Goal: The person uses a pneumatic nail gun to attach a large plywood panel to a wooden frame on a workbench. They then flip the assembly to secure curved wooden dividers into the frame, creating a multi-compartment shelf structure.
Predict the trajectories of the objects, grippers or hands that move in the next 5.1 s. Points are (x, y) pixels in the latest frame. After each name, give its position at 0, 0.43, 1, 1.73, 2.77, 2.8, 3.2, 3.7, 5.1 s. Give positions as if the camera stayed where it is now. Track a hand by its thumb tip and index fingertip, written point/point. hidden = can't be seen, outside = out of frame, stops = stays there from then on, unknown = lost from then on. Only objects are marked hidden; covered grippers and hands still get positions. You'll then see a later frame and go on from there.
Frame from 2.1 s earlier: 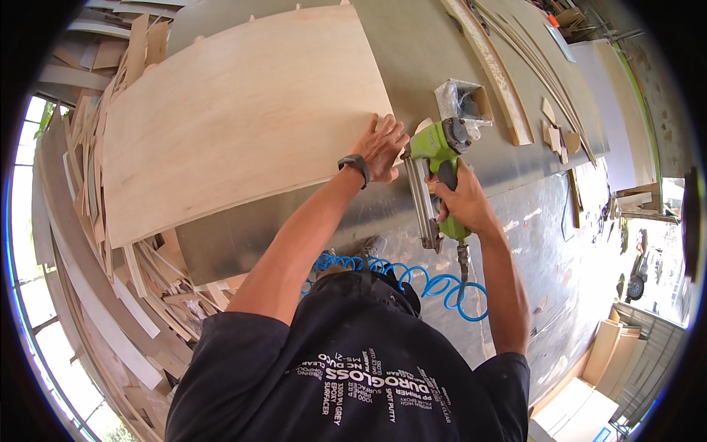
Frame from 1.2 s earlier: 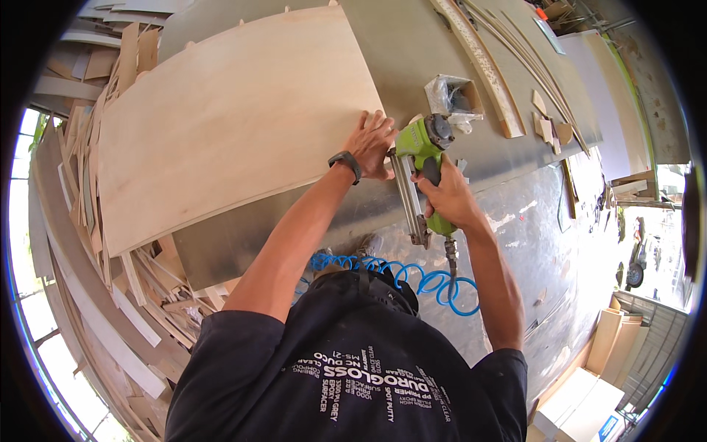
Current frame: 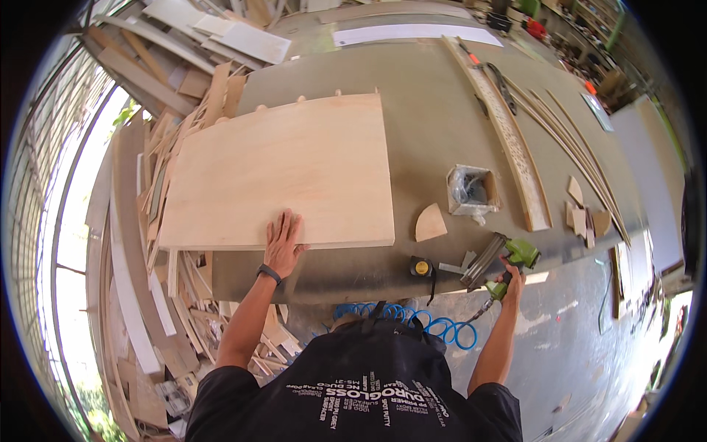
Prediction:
large plywood panel: (282, 173) (282, 173) (282, 173) (282, 173) (276, 180) (276, 180) (276, 180) (281, 175) (291, 185)
left hand: (306, 244)/(297, 215) (301, 245)/(291, 218) (291, 248)/(283, 221) (292, 249)/(283, 223) (176, 251)/(163, 227) (175, 251)/(163, 227) (173, 251)/(171, 227) (173, 255)/(172, 234) (175, 270)/(176, 253)
right hand: (510, 264)/(509, 258) (510, 257)/(512, 270) (509, 262)/(507, 269) (511, 261)/(508, 270) (341, 251)/(341, 239) (339, 250)/(339, 238) (341, 246)/(336, 239) (357, 242)/(349, 234) (376, 233)/(372, 223)

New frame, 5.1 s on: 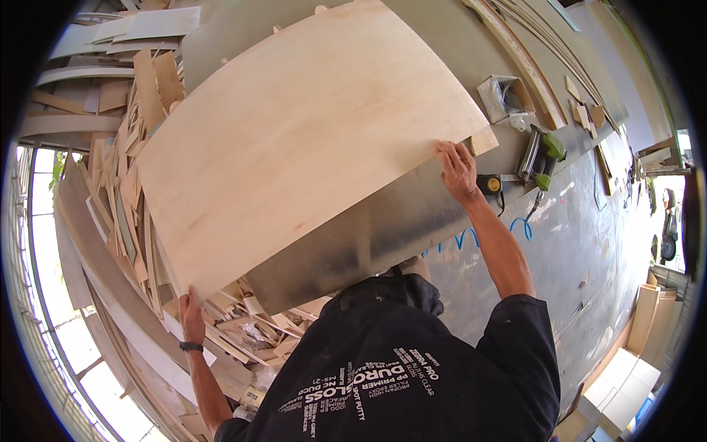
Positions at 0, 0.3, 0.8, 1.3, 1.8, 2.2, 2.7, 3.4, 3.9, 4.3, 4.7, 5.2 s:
green pneumatic nail gun: (541, 157) (541, 157) (541, 157) (541, 157) (541, 157) (541, 157) (541, 157) (541, 157) (536, 159) (568, 161) (489, 143) (474, 143)
left hand: (198, 306)/(190, 285) (288, 232)/(261, 207) (426, 159)/(418, 125) (420, 165)/(419, 130) unknown
right hand: (442, 160)/(438, 151) (442, 158)/(436, 149) (447, 157)/(450, 153) (431, 178)/(435, 174) (458, 163)/(465, 157) (509, 161)/(499, 151) (498, 179)/(495, 162) (499, 161)/(503, 155) (537, 169)/(542, 171) (567, 167)/(564, 154) (494, 167)/(490, 159) (475, 166)/(474, 156)

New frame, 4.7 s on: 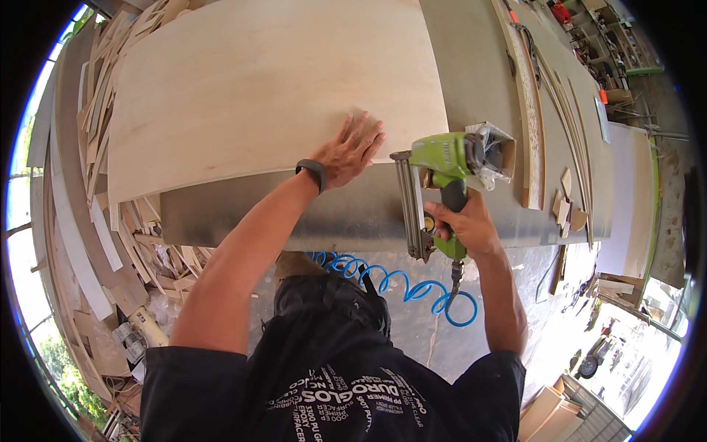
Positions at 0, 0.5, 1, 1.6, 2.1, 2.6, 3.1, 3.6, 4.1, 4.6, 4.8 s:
green pneumatic nail gun: (440, 180) (423, 172) (425, 173) (433, 174) (440, 172) (469, 176) (460, 175) (460, 175) (465, 176) (466, 194) (455, 229)
right hand: (428, 204)/(431, 195) (408, 194)/(415, 184) (409, 195)/(414, 186) (418, 194)/(423, 188) (426, 195)/(431, 188) (456, 191)/(463, 186) (447, 194)/(452, 185) (448, 195)/(453, 187) (453, 193)/(457, 186) (452, 207)/(457, 200) (438, 240)/(444, 232)

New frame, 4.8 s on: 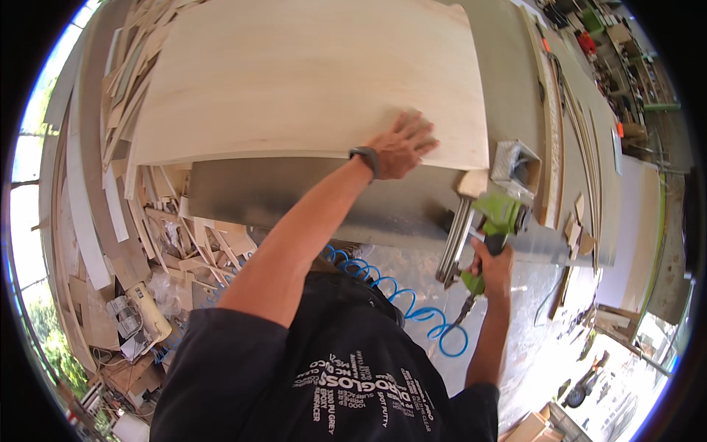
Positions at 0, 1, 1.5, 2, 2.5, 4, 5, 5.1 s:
green pneumatic nail gun: (486, 233) (313, 219) (338, 221) (445, 198) (449, 197) (435, 183) (425, 181) (422, 181)
left hand: (418, 160)/(435, 140) (160, 162)/(149, 145) (162, 168)/(155, 154) (232, 162)/(229, 126) (324, 157)/(340, 140) stops
right hand: (473, 240)/(476, 235) (298, 232)/(311, 232) (322, 233)/(333, 236) (428, 203)/(440, 196) (434, 206)/(444, 207) (422, 197)/(428, 197) (412, 196)/(417, 196) (409, 196)/(415, 196)

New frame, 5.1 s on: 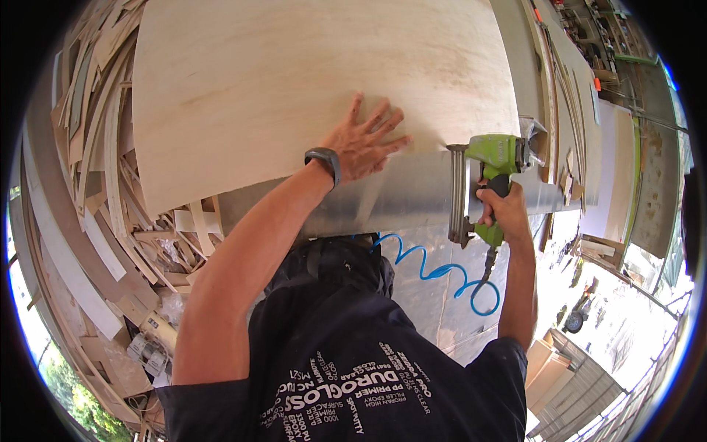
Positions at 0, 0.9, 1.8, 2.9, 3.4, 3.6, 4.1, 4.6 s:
green pneumatic nail gun: (489, 176) (465, 179) (452, 179) (435, 183) (435, 185) (433, 182) (444, 206) (442, 256)
right hand: (481, 191)/(482, 188) (459, 198)/(459, 193) (446, 199)/(445, 193) (428, 203)/(428, 196) (425, 203)/(429, 198) (423, 203)/(427, 198) (432, 221)/(433, 216) (434, 264)/(437, 256)

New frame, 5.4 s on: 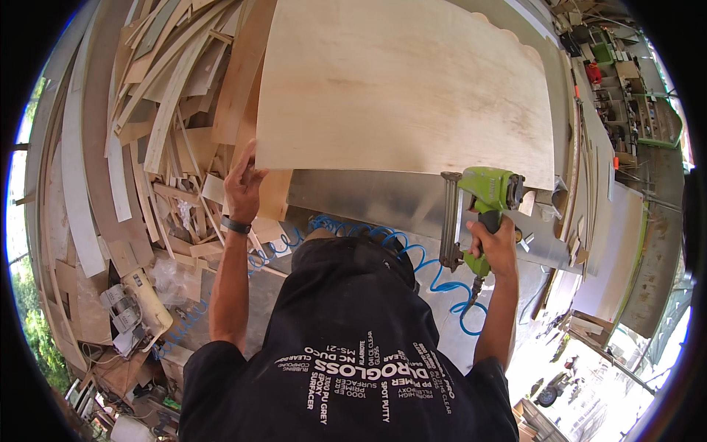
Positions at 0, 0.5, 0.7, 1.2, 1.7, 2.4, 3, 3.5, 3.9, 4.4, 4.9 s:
green pneumatic nail gun: (483, 210) (478, 201) (474, 198) (475, 197) (475, 197) (463, 196) (445, 191) (436, 187) (435, 186) (426, 183) (393, 179)
left hand: (265, 168)/(252, 138) (264, 169)/(259, 144) (264, 169)/(257, 145) (264, 169)/(258, 145) (265, 170)/(259, 145) (266, 170)/(263, 145) (271, 169)/(266, 145) stops
right hand: (472, 224)/(471, 216) (470, 215)/(470, 211) (467, 213)/(469, 211) (467, 212)/(468, 208) (468, 214)/(469, 210) (456, 212)/(455, 205) (438, 209)/(440, 203) (430, 206)/(432, 202) (429, 205)/(430, 201) (421, 203)/(423, 198) (388, 201)/(388, 194)

